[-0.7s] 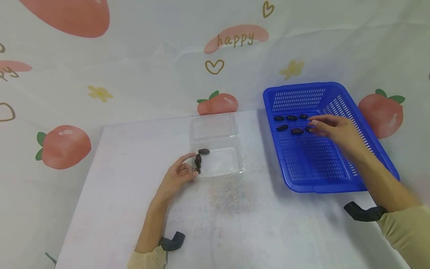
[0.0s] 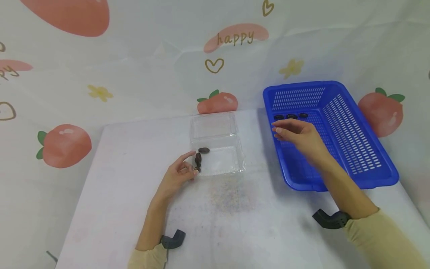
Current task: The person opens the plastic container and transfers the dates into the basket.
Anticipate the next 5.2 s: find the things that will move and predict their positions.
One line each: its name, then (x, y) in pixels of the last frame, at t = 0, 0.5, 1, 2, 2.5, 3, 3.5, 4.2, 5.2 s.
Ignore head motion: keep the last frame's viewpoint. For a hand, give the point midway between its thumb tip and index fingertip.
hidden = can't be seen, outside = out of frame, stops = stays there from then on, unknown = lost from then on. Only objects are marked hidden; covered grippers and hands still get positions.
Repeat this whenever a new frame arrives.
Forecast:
dark brown date: (204, 150) (204, 150) (204, 150) (204, 150) (203, 150) (201, 151) (200, 152) (199, 153) (223, 143)
right hand: (275, 126) (253, 132) (229, 143) (206, 147) (204, 148) (201, 151) (200, 152) (200, 154) (225, 142)

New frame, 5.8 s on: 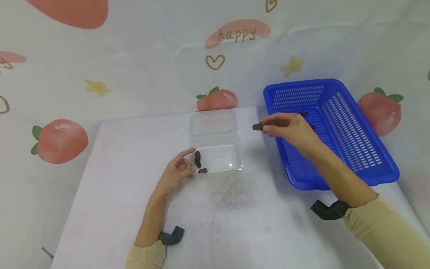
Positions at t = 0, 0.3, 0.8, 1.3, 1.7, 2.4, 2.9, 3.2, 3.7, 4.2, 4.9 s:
dark brown date: (258, 127) (270, 126) (288, 128) (287, 134) (285, 133) (287, 136) stops
right hand: (261, 126) (274, 124) (292, 127) (292, 133) (288, 133) (292, 135) (290, 137) (293, 134) (296, 122) (272, 123) (226, 138)

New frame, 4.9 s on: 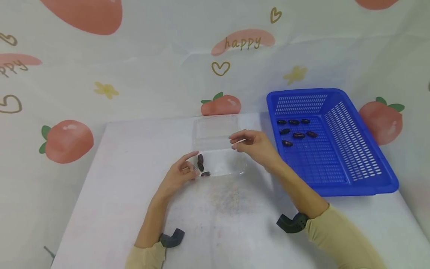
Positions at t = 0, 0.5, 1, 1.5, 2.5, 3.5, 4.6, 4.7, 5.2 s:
dark brown date: (200, 158) (200, 158) (200, 158) (201, 159) (210, 154) (265, 139) (300, 136) (300, 136) (301, 141)
right hand: (230, 142) (209, 150) (203, 155) (199, 161) (207, 156) (264, 138) (303, 134) (303, 135) (302, 141)

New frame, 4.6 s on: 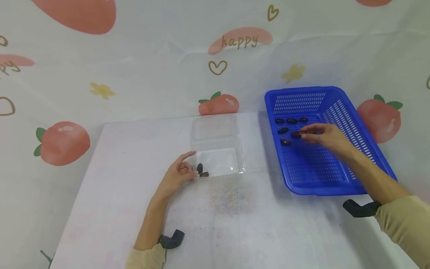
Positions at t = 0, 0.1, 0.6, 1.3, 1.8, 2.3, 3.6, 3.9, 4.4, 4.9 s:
right hand: (301, 133) (302, 134) (301, 140) (305, 137) (304, 127) (289, 128) (225, 152) (214, 157) (205, 166) (203, 173)

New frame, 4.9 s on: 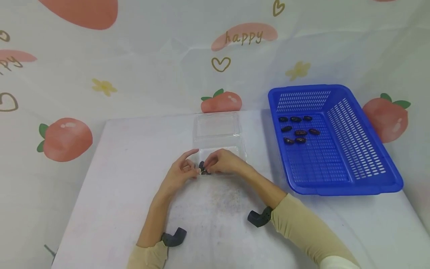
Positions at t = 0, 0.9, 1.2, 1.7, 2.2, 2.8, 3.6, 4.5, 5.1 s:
dark brown date: (206, 173) (205, 173) (205, 168) (217, 156) (242, 146) (268, 136) (302, 132) (315, 137) (313, 140)
right hand: (204, 170) (203, 172) (205, 167) (216, 155) (242, 145) (269, 134) (306, 131) (317, 134) (317, 138)

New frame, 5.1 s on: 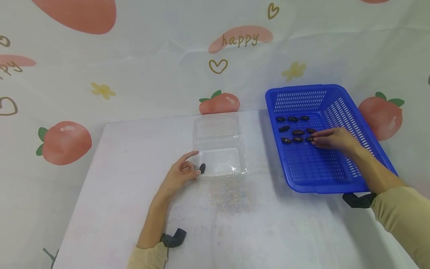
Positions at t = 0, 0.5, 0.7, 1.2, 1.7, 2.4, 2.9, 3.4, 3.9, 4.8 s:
right hand: (314, 137) (317, 131) (315, 126) (299, 126) (276, 131) (230, 147) (213, 156) (207, 160) (203, 166) (201, 170)

